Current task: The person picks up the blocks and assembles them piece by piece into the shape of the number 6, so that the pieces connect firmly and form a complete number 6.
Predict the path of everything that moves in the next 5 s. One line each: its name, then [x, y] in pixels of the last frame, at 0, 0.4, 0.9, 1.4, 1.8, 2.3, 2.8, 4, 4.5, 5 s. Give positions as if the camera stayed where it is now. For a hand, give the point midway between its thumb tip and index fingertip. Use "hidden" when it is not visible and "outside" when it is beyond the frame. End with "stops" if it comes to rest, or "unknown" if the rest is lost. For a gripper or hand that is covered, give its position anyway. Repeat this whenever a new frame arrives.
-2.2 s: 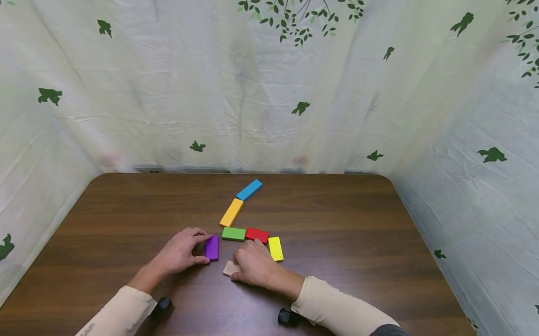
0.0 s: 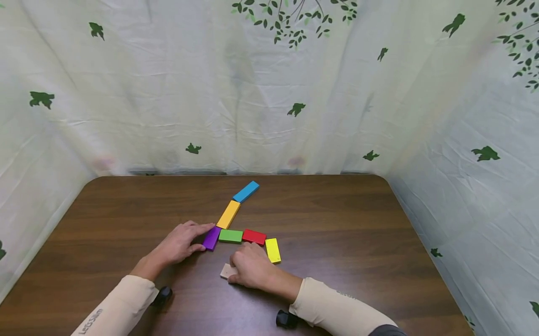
left hand: [202, 236] [203, 236] [204, 236] [209, 229] [213, 228] stops

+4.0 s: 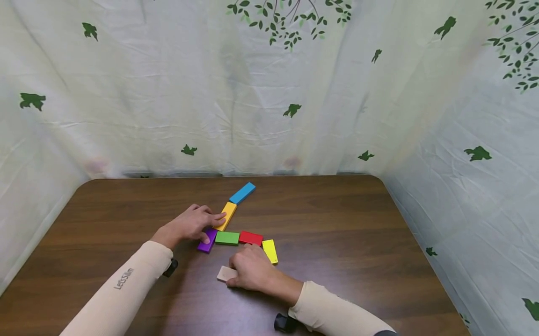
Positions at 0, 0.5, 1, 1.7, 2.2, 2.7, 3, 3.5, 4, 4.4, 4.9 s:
beige wooden block: [229, 275] [228, 275] [223, 271] [213, 266] [209, 263] stops
right hand: [223, 279] [226, 278] [220, 275] [213, 272] [206, 269] [204, 269] [202, 269] [201, 268] [209, 260] [233, 265] [247, 276]

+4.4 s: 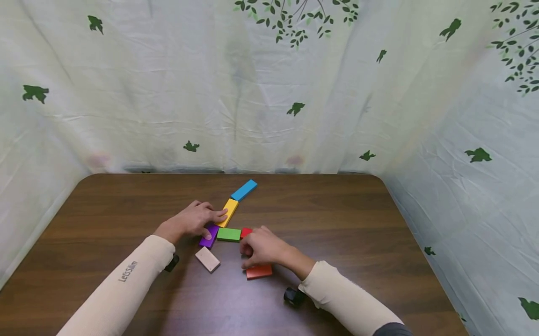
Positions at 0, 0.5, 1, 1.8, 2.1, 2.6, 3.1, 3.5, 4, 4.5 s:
salmon pink block: [259, 272] [259, 272] [259, 271] [251, 270] [246, 270] [238, 269] [234, 269] [232, 269] stops
right hand: [236, 262] [249, 272] [252, 271] [244, 270] [239, 271] [231, 270] [228, 270] [226, 270] stops

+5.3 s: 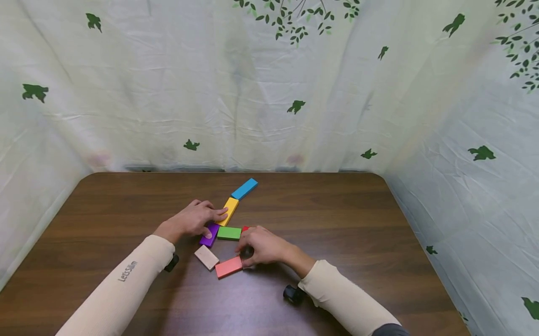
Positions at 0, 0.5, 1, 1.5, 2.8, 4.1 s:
bright yellow block: [271, 245] [270, 247] [271, 250] [266, 257] [253, 254] [250, 256]
right hand: [232, 260] [260, 247] [264, 250] [260, 256] [248, 257] [245, 259]

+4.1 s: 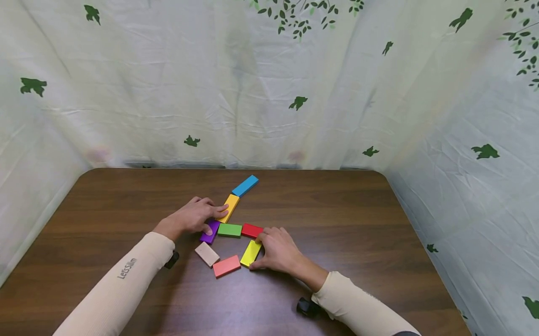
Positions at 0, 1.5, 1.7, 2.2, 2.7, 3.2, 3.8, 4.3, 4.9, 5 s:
right hand: [246, 256] [252, 234] [252, 236] [252, 238] [252, 238] [251, 238] [251, 238] [236, 250] [223, 263] [224, 264]

